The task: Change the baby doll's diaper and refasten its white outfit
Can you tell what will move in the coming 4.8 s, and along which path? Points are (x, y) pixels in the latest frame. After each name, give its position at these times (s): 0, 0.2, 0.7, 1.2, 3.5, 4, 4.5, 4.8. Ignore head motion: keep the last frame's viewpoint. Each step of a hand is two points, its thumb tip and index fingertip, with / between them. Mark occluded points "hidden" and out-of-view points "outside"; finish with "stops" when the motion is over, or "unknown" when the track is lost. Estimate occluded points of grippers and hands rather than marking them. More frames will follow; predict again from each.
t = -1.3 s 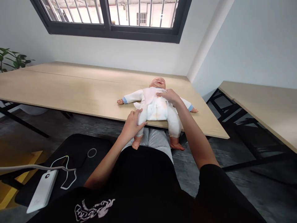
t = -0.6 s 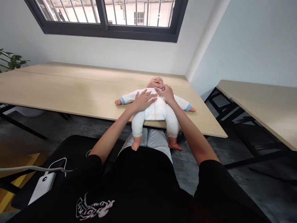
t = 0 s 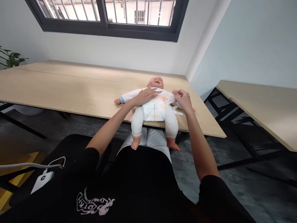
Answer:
left hand: (157, 94)/(161, 92) (161, 96)/(164, 96) (163, 98)/(165, 99) (163, 98)/(163, 100) (135, 107)/(136, 107) (137, 109)/(135, 106) (140, 108)/(139, 104) (140, 101)/(137, 102)
right hand: (173, 92)/(172, 94) (165, 100)/(163, 97) (173, 99)/(173, 99) (169, 109)/(173, 110) (155, 102)/(154, 98) (154, 103)/(153, 101) stops

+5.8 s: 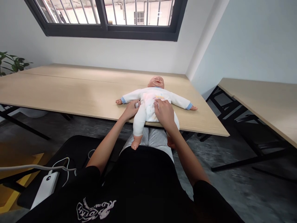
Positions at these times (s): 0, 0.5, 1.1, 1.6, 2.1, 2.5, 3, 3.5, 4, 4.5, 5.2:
left hand: (142, 108)/(138, 108) (138, 111)/(137, 112) (137, 113)/(135, 110) (135, 111)/(138, 111) (130, 106)/(131, 101) (128, 105)/(125, 101) (130, 100)/(125, 98) (130, 100)/(125, 99) (129, 100)/(124, 98) (140, 98)/(136, 95) (153, 96)/(151, 90)
right hand: (156, 103)/(155, 101) (156, 103)/(155, 101) (156, 103)/(155, 101) (156, 103)/(155, 101) (156, 104)/(155, 101) (156, 104)/(155, 102) (135, 105)/(136, 106) (135, 99)/(135, 101) (142, 97)/(139, 96) (143, 92)/(140, 88) (153, 104)/(148, 103)

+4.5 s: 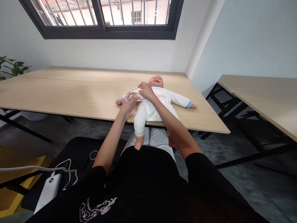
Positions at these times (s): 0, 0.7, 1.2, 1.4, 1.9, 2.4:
left hand: (139, 98)/(135, 95) (152, 95)/(149, 89) (152, 100)/(153, 97) (153, 101)/(153, 101) (155, 106)/(156, 101) (151, 102)/(152, 101)
right hand: (142, 92)/(139, 88) (152, 104)/(147, 102) (153, 104)/(155, 102) (155, 104)/(155, 99) (163, 104)/(161, 99) (163, 103)/(160, 100)

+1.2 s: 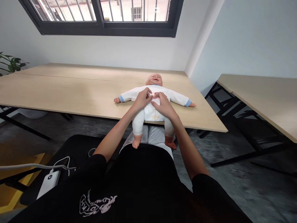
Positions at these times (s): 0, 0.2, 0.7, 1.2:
left hand: (150, 97)/(151, 95) (152, 99)/(151, 99) (153, 104)/(155, 99) (149, 100)/(151, 99)
right hand: (152, 102)/(153, 100) (153, 102)/(154, 97) (161, 102)/(160, 97) (161, 101)/(158, 98)

